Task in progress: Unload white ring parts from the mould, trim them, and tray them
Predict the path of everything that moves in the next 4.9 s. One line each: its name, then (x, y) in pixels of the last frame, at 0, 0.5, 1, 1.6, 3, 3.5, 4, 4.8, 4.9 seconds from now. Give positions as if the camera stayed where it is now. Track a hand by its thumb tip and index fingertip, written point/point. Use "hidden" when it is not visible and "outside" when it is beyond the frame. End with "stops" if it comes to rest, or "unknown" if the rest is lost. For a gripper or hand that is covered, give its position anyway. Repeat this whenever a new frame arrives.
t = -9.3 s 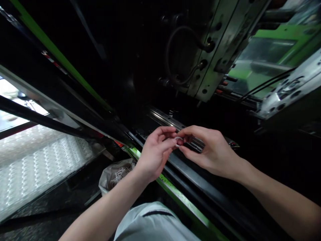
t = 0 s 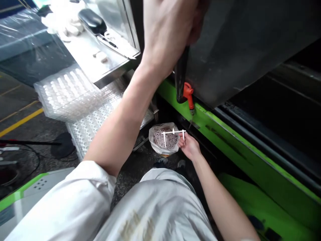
sliding machine safety door with window: (236, 44) hidden hidden hidden hidden outside stops
white flanged ring part: (96, 54) (96, 54) (96, 54) (96, 54) (96, 54) (96, 54) (96, 54) (81, 52) (62, 56)
cream and black utility knife: (114, 46) (114, 46) (114, 46) (114, 46) (114, 46) (114, 46) (114, 46) (108, 43) (108, 31)

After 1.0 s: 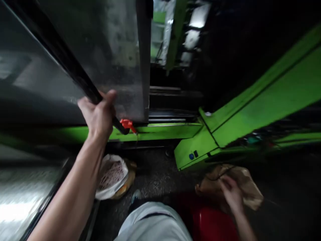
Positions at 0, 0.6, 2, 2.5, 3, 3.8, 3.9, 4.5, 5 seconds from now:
sliding machine safety door with window: (85, 67) (152, 32) (154, 45) (139, 67) stops
left hand: (114, 92)/(106, 103) (237, 107)/(218, 111) (239, 120)/(234, 103) unknown
right hand: (227, 167)/(232, 164) (237, 138)/(258, 141) unknown

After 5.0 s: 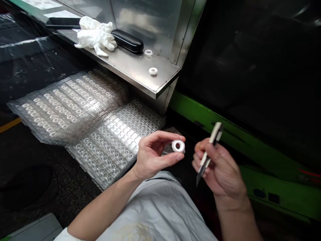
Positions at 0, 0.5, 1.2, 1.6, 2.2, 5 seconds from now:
white flanged ring part: (178, 146) (171, 142) (167, 138) (169, 138) (178, 137) hidden
cream and black utility knife: (209, 153) (231, 137) (215, 128) (225, 129) (207, 140) hidden
left hand: (185, 158)/(182, 139) (175, 153)/(175, 134) (170, 145)/(172, 131) (171, 145)/(175, 131) (180, 145)/(184, 135) (121, 83)/(117, 83)
right hand: (206, 143)/(202, 150) (207, 134)/(211, 129) (185, 136)/(185, 134) (192, 134)/(192, 131) (202, 132)/(202, 139) unknown

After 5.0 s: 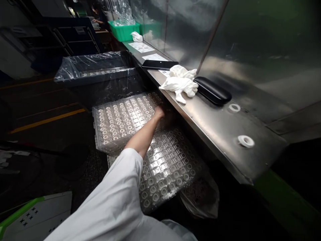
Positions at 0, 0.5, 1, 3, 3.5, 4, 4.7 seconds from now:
white flanged ring part: (246, 141) (246, 141) (246, 141) hidden outside outside outside
left hand: (171, 109)/(167, 108) (171, 107)/(167, 106) (249, 164)/(247, 134) unknown

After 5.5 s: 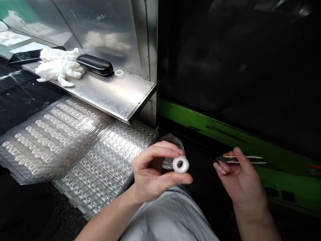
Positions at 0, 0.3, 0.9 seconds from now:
white flanged ring part: (181, 164) (183, 175) (169, 177)
cream and black utility knife: (240, 160) (246, 154) (238, 151)
left hand: (196, 183)/(181, 155) (206, 201)/(185, 163) (196, 233)/(174, 167)
right hand: (234, 147)/(232, 158) (233, 143)/(232, 158) (230, 135)/(229, 150)

